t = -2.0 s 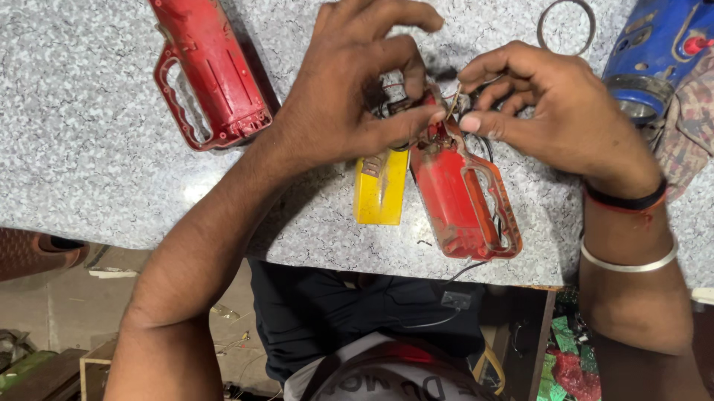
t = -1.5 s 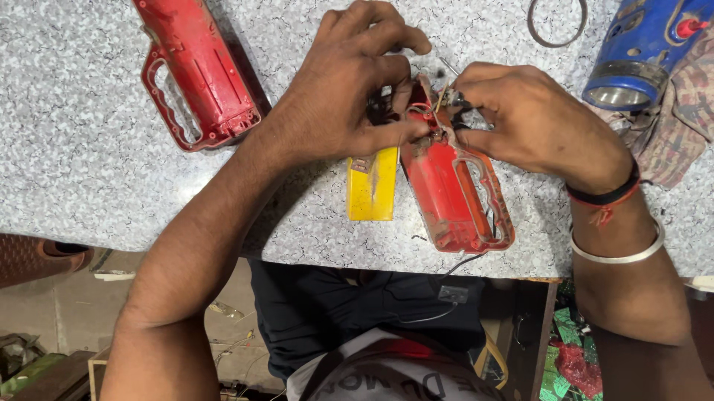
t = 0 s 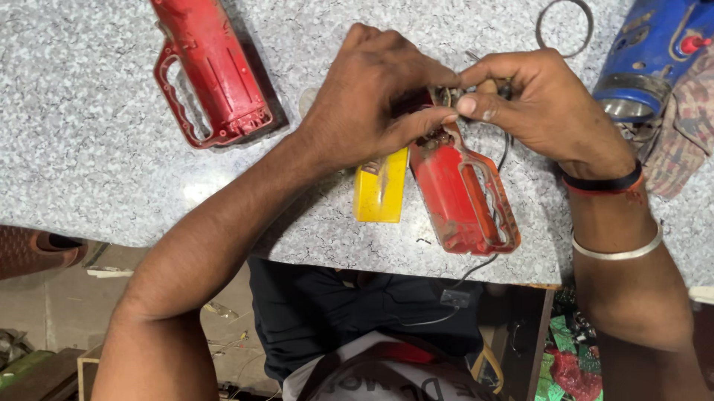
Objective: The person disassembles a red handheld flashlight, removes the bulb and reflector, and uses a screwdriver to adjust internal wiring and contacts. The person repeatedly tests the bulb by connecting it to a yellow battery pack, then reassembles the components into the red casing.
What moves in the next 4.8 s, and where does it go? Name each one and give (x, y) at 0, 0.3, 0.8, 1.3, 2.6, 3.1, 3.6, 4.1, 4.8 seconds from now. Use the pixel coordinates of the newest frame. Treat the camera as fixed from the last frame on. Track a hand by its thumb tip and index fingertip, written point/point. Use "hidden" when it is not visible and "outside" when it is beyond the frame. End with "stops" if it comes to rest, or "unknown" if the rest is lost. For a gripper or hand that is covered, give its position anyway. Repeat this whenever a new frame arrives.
red flashlight casing half with wiring: (456, 189) (459, 189) (460, 185) (460, 185) (460, 185) (460, 185) (465, 190) (458, 192) (476, 127)
yellow battery pack: (380, 184) (380, 184) (380, 184) (380, 184) (380, 184) (380, 184) (380, 184) (380, 184) (371, 199)
small switch board with black button: (453, 98) (459, 95) (454, 88) (458, 87) (457, 91) (437, 69) (431, 72) (431, 72) (414, 63)
reflector with bulb: (394, 103) (394, 103) (358, 61) (382, 82) (387, 76) (387, 76) hidden hidden hidden
left hand: (451, 126)/(452, 78) (446, 113)/(458, 61) (352, 35)/(373, 11) (380, 56)/(378, 48) (442, 110)/(417, 98) (420, 76)/(415, 47) (425, 147)/(421, 134) (425, 140)/(419, 138) (419, 130)/(409, 119)
right hand: (462, 107)/(453, 97) (465, 104)/(457, 92) (464, 94)/(456, 83) (464, 102)/(465, 88) (463, 114)/(456, 95) (488, 88)/(485, 61) (476, 145)/(453, 93) (482, 170)/(454, 91) (497, 91)/(482, 73)

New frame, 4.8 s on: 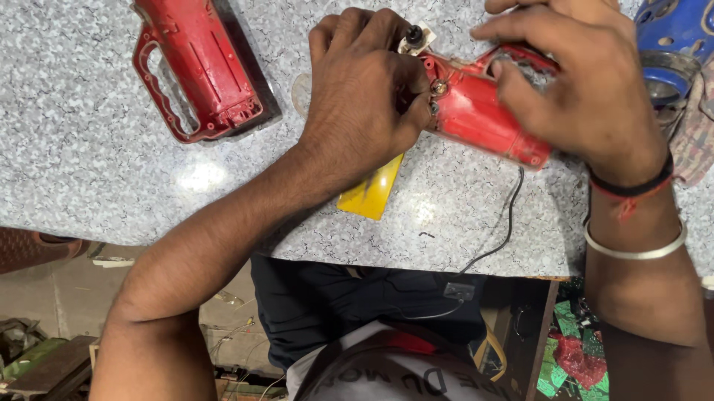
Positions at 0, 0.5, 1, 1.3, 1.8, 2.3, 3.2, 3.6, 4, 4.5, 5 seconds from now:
red flashlight casing half with wiring: (482, 108) (476, 114) (474, 114) (476, 113) (475, 113) (470, 106) (469, 113) (471, 119) (469, 114) (465, 119) (465, 127)
small switch board with black button: (416, 39) (415, 41) (415, 41) (415, 41) (418, 55) (409, 67) stops
left hand: (421, 111)/(411, 100) (419, 108)/(416, 100) (418, 112)/(413, 106) (412, 110)/(412, 91) (422, 126)/(409, 94) (424, 100)/(403, 92) (404, 107)/(390, 102) (409, 119)/(398, 112) (409, 117)/(396, 110) (403, 122)/(395, 114) (403, 127)/(394, 114)
right hand: (506, 67)/(490, 49) (452, 113)/(453, 92) (441, 114)/(444, 95) (445, 105)/(446, 91) (444, 102)/(445, 86) (436, 103)/(440, 84) (438, 109)/(440, 95) (434, 113)/(446, 102) (433, 107)/(444, 98) (455, 118)/(436, 110) (432, 142)/(432, 122)

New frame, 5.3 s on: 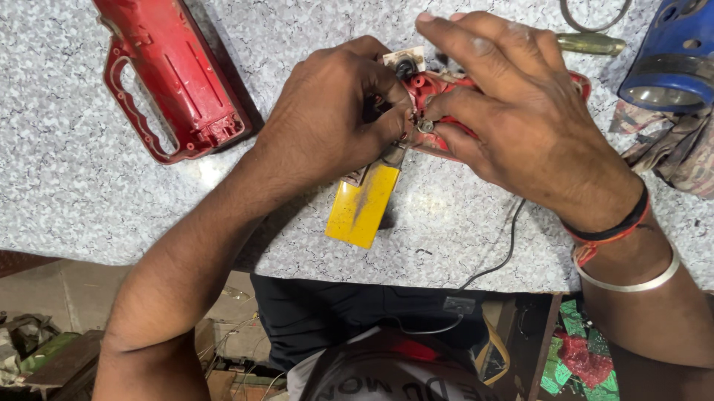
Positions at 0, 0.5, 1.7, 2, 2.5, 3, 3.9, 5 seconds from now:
red flashlight casing half with wiring: (469, 123) (457, 129) (465, 141) (468, 135) (474, 154) (470, 156) (471, 150) (484, 138)
left hand: (400, 120)/(397, 111) (382, 131)/(380, 109) (395, 160)/(379, 148) (404, 159)/(398, 134) (398, 159)/(405, 139) (406, 159)/(409, 122) (404, 150)/(398, 131) (441, 153)/(437, 133)
right hand: (432, 144)/(443, 123) (445, 133)/(452, 123) (453, 139)/(441, 131) (460, 150)/(442, 140) (449, 178)/(447, 158) (446, 174)/(460, 157) (441, 164)/(456, 148) (454, 136)/(470, 124)

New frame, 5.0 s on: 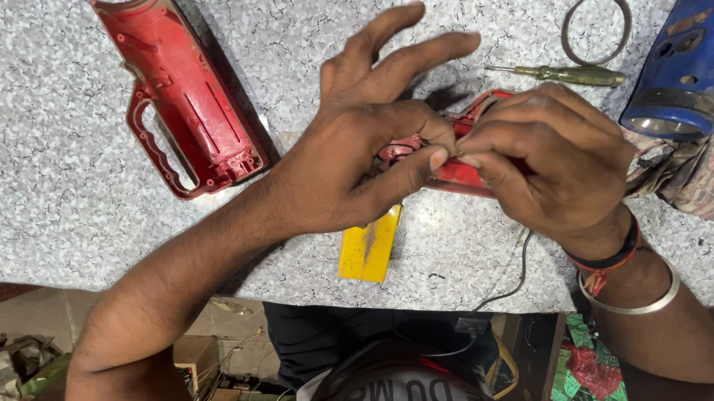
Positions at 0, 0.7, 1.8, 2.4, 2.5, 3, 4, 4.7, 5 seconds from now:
left hand: (446, 172)/(441, 152) (446, 181)/(445, 167) (430, 160)/(435, 154) (438, 180)/(445, 167) (437, 180)/(440, 169) (426, 161)/(428, 134) (448, 154)/(435, 132) (395, 155)/(400, 130) (413, 157)/(405, 135)
right hand: (458, 155)/(473, 144) (475, 162)/(477, 151) (446, 155)/(467, 148) (457, 164)/(473, 155) (449, 168)/(469, 158) (504, 151)/(507, 139) (474, 138)/(478, 135) (445, 188)/(442, 159) (448, 216)/(445, 169)

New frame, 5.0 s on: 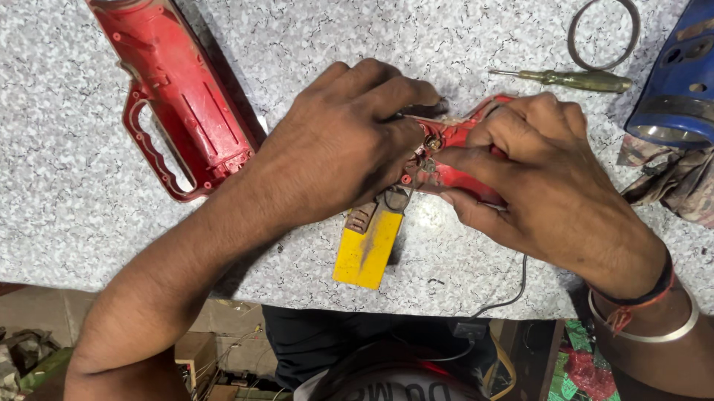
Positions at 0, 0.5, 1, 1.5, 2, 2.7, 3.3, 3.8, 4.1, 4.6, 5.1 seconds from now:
red flashlight casing half with wiring: (474, 165) (467, 171) (465, 171) (469, 169) (467, 172) (470, 176) (475, 172) (496, 167) (494, 164) (488, 164) (475, 167)
green-handled screwdriver: (572, 79) (572, 79) (572, 79) (572, 79) (572, 79) (572, 79) (572, 79) (577, 87) (637, 13) (625, 84) (536, 153)
left hand: (416, 157)/(408, 135) (417, 170)/(418, 144) (415, 173)/(416, 145) (403, 165)/(401, 149) (418, 164)/(412, 140) (416, 171)/(427, 139) (411, 161)/(418, 140) (409, 160)/(404, 145) (406, 159)/(401, 145) (407, 155)/(396, 145) (416, 151)/(401, 141)
right hand: (450, 217)/(448, 170) (442, 216)/(448, 162) (440, 219)/(459, 163) (450, 230)/(456, 155) (451, 225)/(460, 162) (445, 229)/(472, 167) (478, 206)/(484, 170) (566, 104)/(576, 66) (609, 64)/(619, 77) (589, 107)/(568, 117) (514, 166)/(489, 142)

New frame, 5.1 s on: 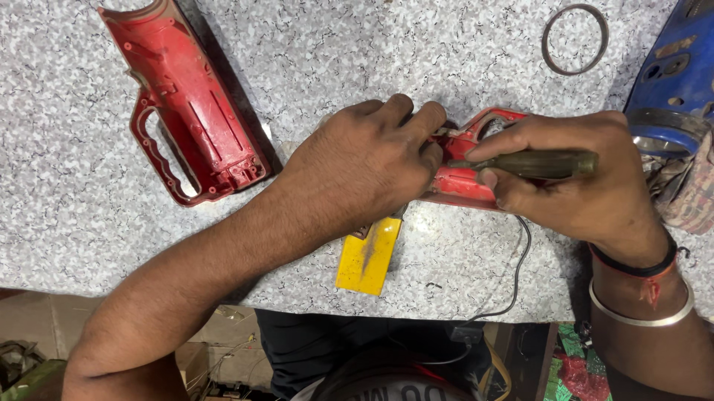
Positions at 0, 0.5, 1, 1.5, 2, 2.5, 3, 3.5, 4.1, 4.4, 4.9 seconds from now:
red flashlight casing half with wiring: (469, 176) (466, 176) (462, 177) (459, 152) (470, 173) (464, 178) (465, 176) (464, 173) (463, 175) (466, 174) (477, 163)
green-handled screwdriver: (527, 164) (526, 165) (522, 170) (510, 167) (528, 166) (524, 173) (521, 174) (523, 166) (522, 174) (522, 180) (543, 173)
left hand: (412, 160)/(397, 151) (411, 162)/(401, 150) (415, 160)/(401, 152) (414, 150)/(405, 134) (414, 187)/(403, 165) (406, 188)/(393, 171) (404, 185)/(379, 175) (406, 187)/(398, 164) (399, 179)/(403, 159) (389, 183)/(388, 167) (393, 190)/(386, 162)
right hand: (505, 176)/(482, 153) (498, 173)/(481, 151) (488, 178)/(477, 153) (475, 169)/(470, 150) (498, 173)/(488, 153) (488, 182)/(481, 158) (483, 181)/(477, 155) (478, 174)/(476, 150) (477, 182)/(476, 158) (477, 184)/(475, 162) (493, 180)/(495, 158)

